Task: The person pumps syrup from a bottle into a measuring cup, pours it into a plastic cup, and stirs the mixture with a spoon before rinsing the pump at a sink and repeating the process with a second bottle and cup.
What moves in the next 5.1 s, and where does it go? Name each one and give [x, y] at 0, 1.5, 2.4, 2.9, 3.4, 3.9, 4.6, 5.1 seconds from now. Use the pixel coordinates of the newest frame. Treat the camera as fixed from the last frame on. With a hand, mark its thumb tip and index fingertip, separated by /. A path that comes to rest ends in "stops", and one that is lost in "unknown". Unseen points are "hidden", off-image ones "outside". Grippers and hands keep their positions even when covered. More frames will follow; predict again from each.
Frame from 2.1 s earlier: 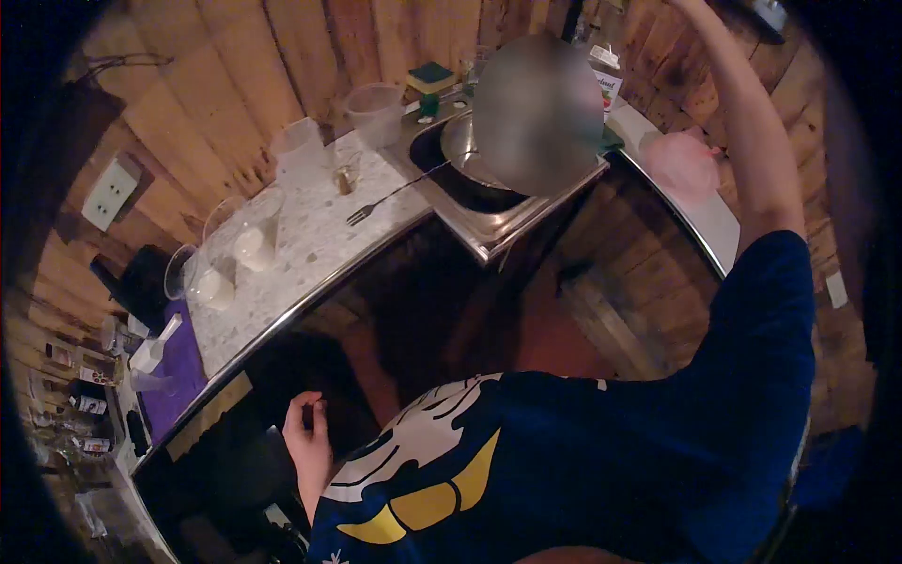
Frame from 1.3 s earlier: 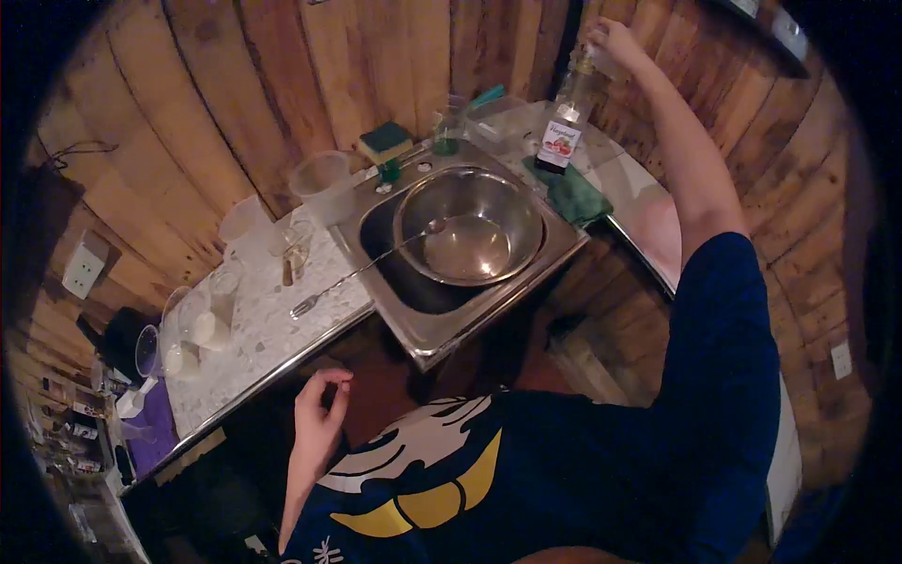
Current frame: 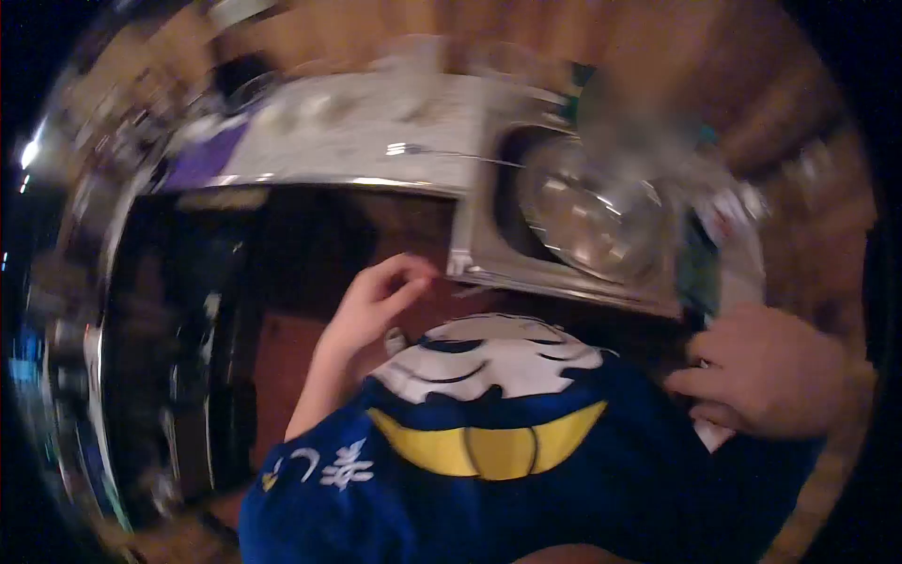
clear plastic double-ended measuring cup: hidden [176, 149] [308, 187] [160, 251] [112, 179] [105, 150] [106, 135] [103, 136]
left hand: [427, 284]/[432, 276] [192, 146]/[196, 146] [311, 207]/[315, 193] [172, 253]/[171, 247] [120, 176]/[119, 174] [111, 145]/[108, 148] [109, 134]/[109, 134] [103, 138]/[111, 129]
right hand: [710, 423]/[685, 394] [562, 241]/[572, 230] [585, 182]/[587, 168] [314, 184]/[314, 174] [144, 175]/[147, 172] [89, 123]/[91, 119] [92, 113]/[93, 110] [93, 113]/[93, 110]

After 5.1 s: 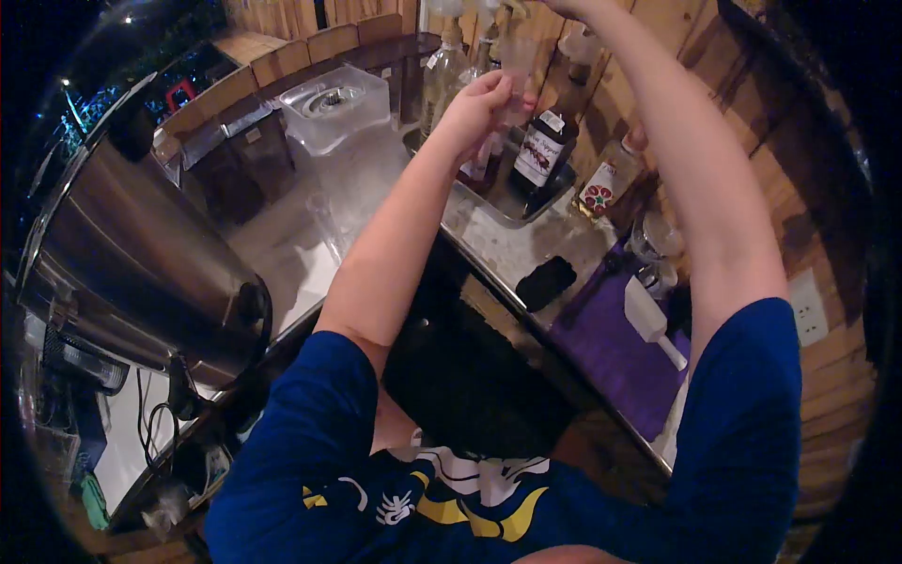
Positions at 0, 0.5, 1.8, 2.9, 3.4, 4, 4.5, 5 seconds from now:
left hand: [510, 78]/[524, 83] [518, 76]/[521, 72] [525, 84]/[499, 69] [518, 100]/[494, 82] [520, 90]/[500, 71] [524, 84]/[503, 67] [523, 88]/[499, 71] [519, 95]/[495, 75]
right hand: outside outside [519, 15]/[513, 9] [506, 29]/[502, 21] outside [516, 3]/outside [516, 12]/[513, 6] [518, 23]/[512, 16]

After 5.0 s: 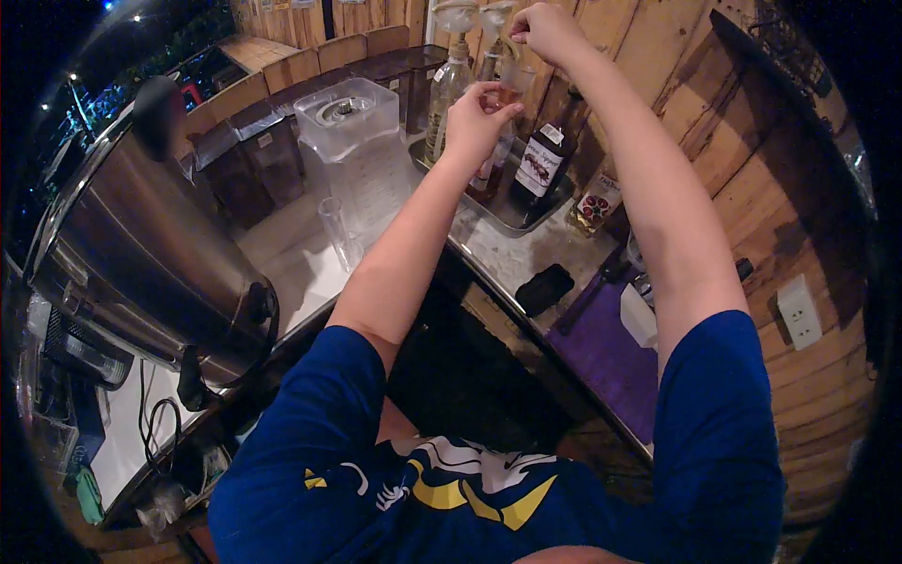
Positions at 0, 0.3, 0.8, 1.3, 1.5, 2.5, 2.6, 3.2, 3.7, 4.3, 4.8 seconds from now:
clear plastic double-ended measuring cup: [510, 93] [510, 96] [510, 96] [505, 87] [505, 87] [508, 89] [510, 87] [473, 71] [525, 132] [702, 417] [740, 406]
long metal bar spoon with fork end: hidden hidden hidden hidden hidden hidden hidden hidden [735, 535] [718, 526] outside
left hand: [521, 109]/[499, 90] [521, 112]/[499, 93] [521, 114]/[498, 93] [518, 104]/[495, 85] [517, 103]/[493, 85] [523, 108]/[497, 90] [522, 104]/[497, 87] [496, 93]/[485, 79] [540, 168]/[518, 143] [700, 432]/[697, 408] [734, 424]/[738, 398]
right hand: [522, 40]/[516, 33] [512, 42]/[510, 35] [517, 35]/[519, 29] [512, 24]/[518, 21] [509, 27]/[502, 15] [509, 40]/[512, 35] [513, 37]/[514, 31] [662, 396]/[664, 382] [730, 542]/[737, 534] [729, 526]/[726, 531] outside

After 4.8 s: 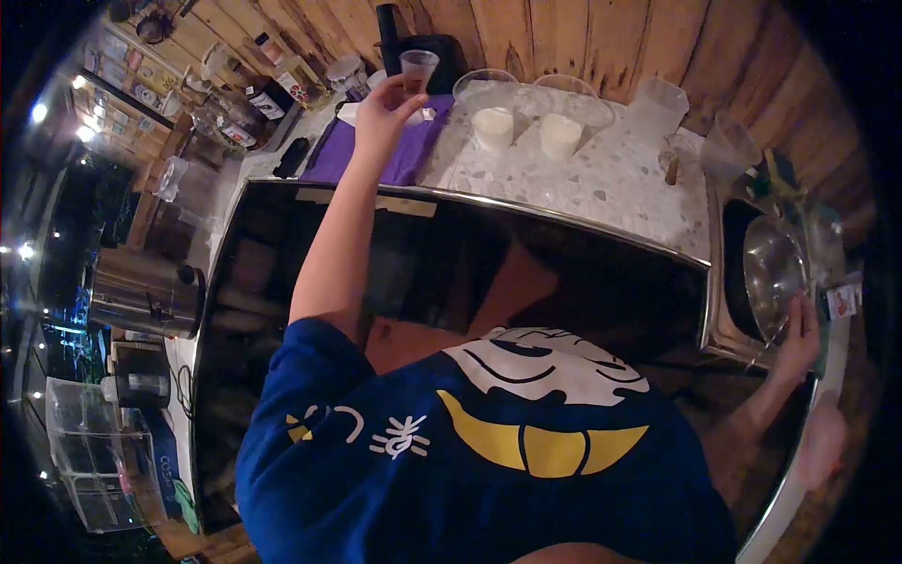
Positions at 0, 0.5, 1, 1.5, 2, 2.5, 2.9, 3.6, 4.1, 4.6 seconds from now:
clear plastic double-ended measuring cup: [414, 82] [450, 72] [455, 61] [455, 57] [447, 55] [453, 57] [453, 57] [461, 57] [455, 54] [452, 53]
long metal bar spoon with fork end: [779, 327] [668, 201] [575, 128] [544, 100] [552, 94] [560, 96] [567, 99] [553, 92] [566, 96] [570, 98]
left hand: [426, 97]/[414, 80] [442, 83]/[448, 60] [440, 66]/[445, 45] [438, 57]/[450, 40] [432, 58]/[438, 43] [434, 57]/[448, 42] [435, 57]/[451, 43] [438, 53]/[450, 40] [436, 52]/[442, 42] [434, 50]/[443, 38]
right hand: [797, 302]/[800, 292] [683, 244]/[682, 223] [590, 147]/[587, 134] [545, 105]/[535, 92] [554, 100]/[535, 84] [566, 103]/[544, 90] [572, 105]/[551, 89] [551, 91]/[532, 79] [570, 102]/[551, 89] [576, 105]/[559, 89]

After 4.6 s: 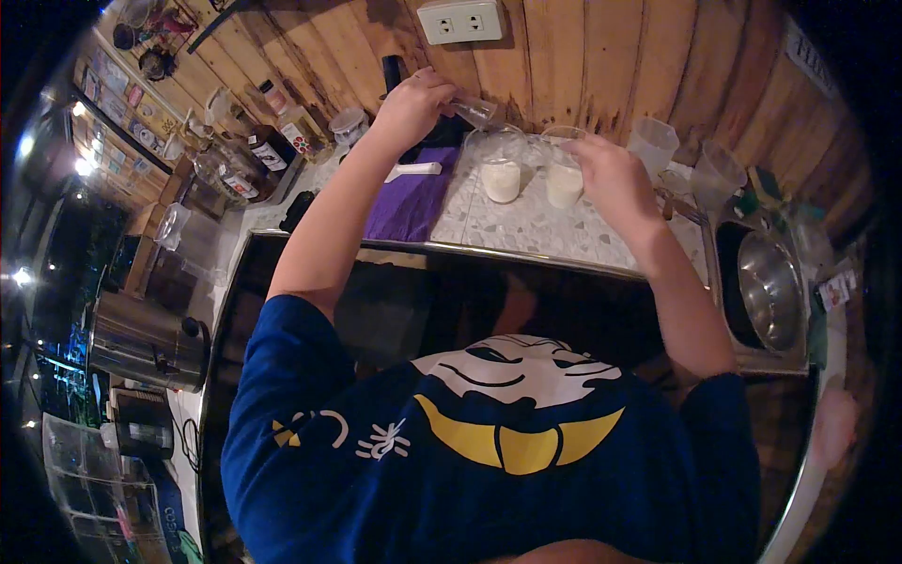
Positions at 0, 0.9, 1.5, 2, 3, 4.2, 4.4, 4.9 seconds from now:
clear plastic double-ended measuring cup: [467, 109] [470, 112] [453, 112] [443, 146] [426, 172] [430, 124] [460, 98] [551, 79]
long metal bar spoon with fork end: [582, 152] [589, 150] [515, 116] [448, 100] [512, 78] stops
left hand: [449, 106]/[457, 94] [453, 109]/[458, 98] [436, 118]/[445, 96] [436, 170]/[428, 142] [410, 175]/[446, 158] [411, 135]/[454, 97] [452, 107]/[481, 74] [566, 88]/[568, 66]
right hand: [588, 159]/[571, 144] [589, 161]/[573, 147] [559, 113]/[542, 108] [486, 131]/[489, 134] [498, 141]/[487, 140] [556, 149]/[555, 135] [588, 148]/[587, 134] [596, 150]/[594, 137]

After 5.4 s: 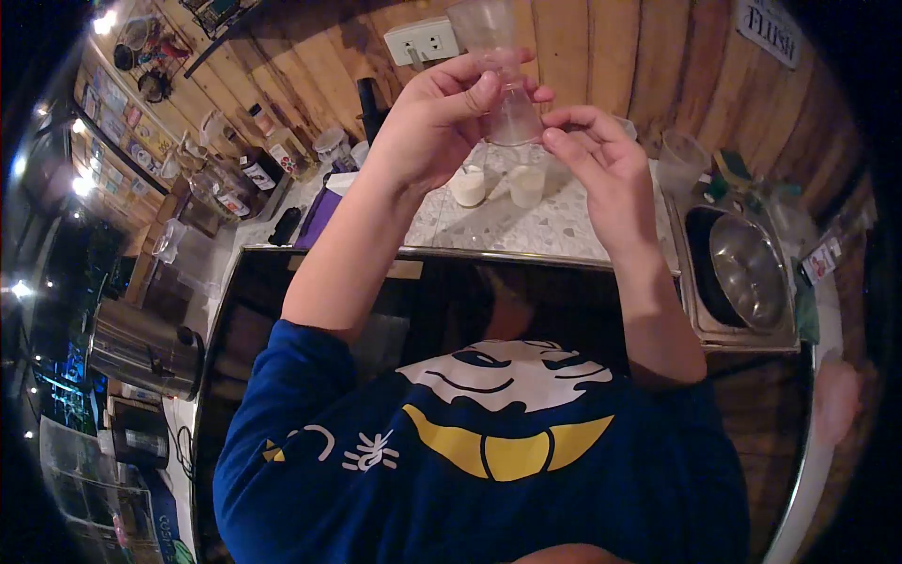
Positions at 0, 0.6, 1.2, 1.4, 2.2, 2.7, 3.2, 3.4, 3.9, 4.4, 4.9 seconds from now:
clear plastic double-ended measuring cup: [498, 72] [522, 80] [531, 94] [529, 94] [551, 115] [589, 128] [613, 146] [618, 151] [635, 167] [575, 170] [385, 187]
left hand: [492, 72]/[525, 54] [515, 87]/[545, 56] [523, 100]/[550, 70] [524, 106]/[551, 75] [550, 123]/[577, 93] [591, 140]/[606, 104] [623, 166]/[625, 119] [629, 173]/[630, 123] [650, 195]/[642, 133] [590, 189]/[584, 131] [381, 193]/[400, 156]
right hand: [546, 136]/[545, 124] [549, 153]/[561, 118] [559, 153]/[561, 125] [556, 154]/[561, 128] [579, 177]/[586, 150] [614, 196]/[620, 164] [635, 211]/[645, 177] [641, 216]/[652, 182] [654, 232]/[667, 199] [663, 205]/[665, 179] [684, 143]/[673, 128]

